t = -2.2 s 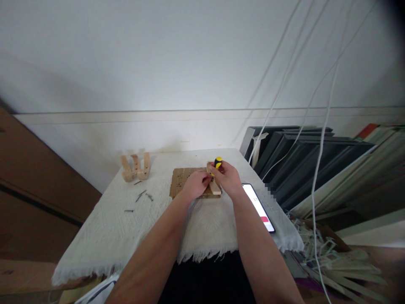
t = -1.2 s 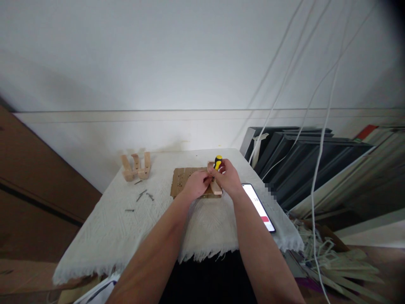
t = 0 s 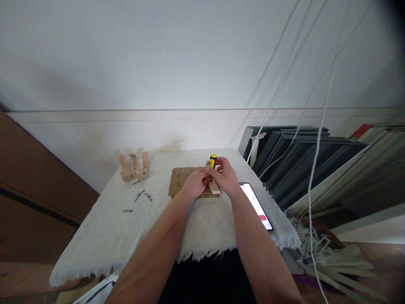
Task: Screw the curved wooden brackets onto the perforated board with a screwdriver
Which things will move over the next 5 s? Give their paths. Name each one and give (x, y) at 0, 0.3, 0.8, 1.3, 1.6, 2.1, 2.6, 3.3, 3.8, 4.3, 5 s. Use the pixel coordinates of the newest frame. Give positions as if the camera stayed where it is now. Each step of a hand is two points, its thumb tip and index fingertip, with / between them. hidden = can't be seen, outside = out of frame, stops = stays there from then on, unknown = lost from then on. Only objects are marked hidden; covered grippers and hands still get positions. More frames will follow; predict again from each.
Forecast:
yellow and black screwdriver: (213, 164) (217, 165) (216, 164) (226, 161) (227, 160) (226, 160) (223, 163) (151, 169) (154, 174) (150, 174) (168, 170)
curved wooden bracket: (144, 168) (144, 168) (144, 168) (144, 168) (144, 168) (144, 168) (144, 168) (144, 168) (146, 168) (149, 169) (156, 173)
left hand: (210, 177)/(212, 180) (209, 177)/(212, 179) (209, 177)/(212, 179) (209, 176)/(211, 175) (206, 174)/(208, 173) (203, 171)/(205, 171) (199, 170)/(202, 169) (123, 175)/(129, 176) (139, 179)/(136, 172) (143, 179)/(136, 173) (131, 177)/(131, 170)
right hand: (209, 167)/(213, 162) (208, 168)/(213, 164) (209, 169)/(211, 168) (217, 160)/(219, 164) (218, 160)/(220, 162) (216, 161)/(218, 161) (214, 165)/(218, 164) (147, 163)/(149, 167) (146, 175)/(148, 176) (144, 177)/(145, 176) (160, 171)/(162, 170)

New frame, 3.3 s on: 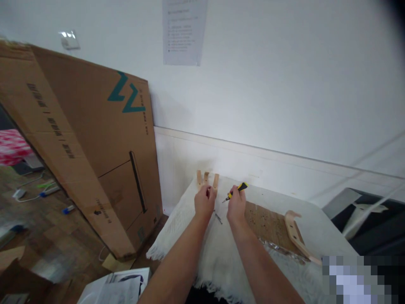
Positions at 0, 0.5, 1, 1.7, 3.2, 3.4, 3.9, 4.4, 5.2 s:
yellow and black screwdriver: (236, 192) (230, 195) (226, 194) (243, 197) (295, 200) (303, 204) (333, 212) (336, 218) (324, 214)
curved wooden bracket: (215, 185) (217, 185) (219, 187) (224, 194) (275, 209) (278, 214) (277, 222) (279, 223) (282, 224)
left hand: (212, 187)/(213, 189) (217, 195)/(214, 187) (219, 195)/(214, 187) (212, 190)/(211, 183) (280, 200)/(277, 198) (285, 206)/(283, 204) (281, 215)/(284, 216) (283, 220)/(287, 223) (286, 223)/(289, 225)
right hand: (235, 186)/(233, 189) (224, 194)/(223, 194) (221, 195)/(221, 194) (235, 195)/(236, 195) (280, 201)/(287, 207) (289, 205)/(298, 212) (317, 208)/(320, 215) (322, 212)/(323, 219) (311, 210)/(310, 215)

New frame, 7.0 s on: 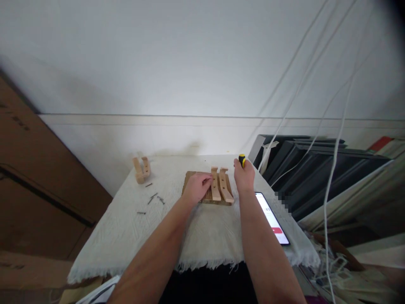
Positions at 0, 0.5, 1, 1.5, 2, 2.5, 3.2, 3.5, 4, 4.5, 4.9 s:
yellow and black screwdriver: (242, 161) (186, 159) (154, 189) (156, 186) (221, 151) (235, 160) (231, 162) (230, 163) stops
dark metal screw: (150, 201) hidden hidden hidden (192, 169) (213, 172) hidden hidden hidden (213, 174) (214, 174)
left hand: (211, 180)/(215, 180) (136, 161)/(143, 159) (137, 199)/(140, 197) (150, 205)/(152, 206) (195, 170)/(200, 170) (216, 172)/(217, 173) (213, 177)/(215, 179) stops
right hand: (237, 159)/(237, 165) (177, 151)/(180, 159) (151, 180)/(152, 185) (153, 178)/(154, 183) (210, 150)/(207, 152) (232, 158)/(233, 158) (229, 160)/(230, 161) (229, 160)/(229, 161) (227, 160)/(229, 160) stops

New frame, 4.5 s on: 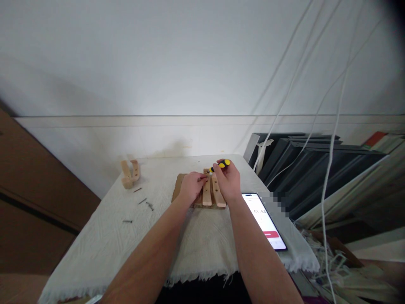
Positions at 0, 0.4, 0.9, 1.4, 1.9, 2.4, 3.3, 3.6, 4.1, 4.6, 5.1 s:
right hand: (215, 164)/(217, 163) (217, 164)/(218, 163) (213, 166)/(214, 163) (211, 166)/(212, 164) (210, 166)/(209, 169) (212, 166)/(212, 166) (209, 168)/(211, 170) (211, 169)/(209, 165) stops

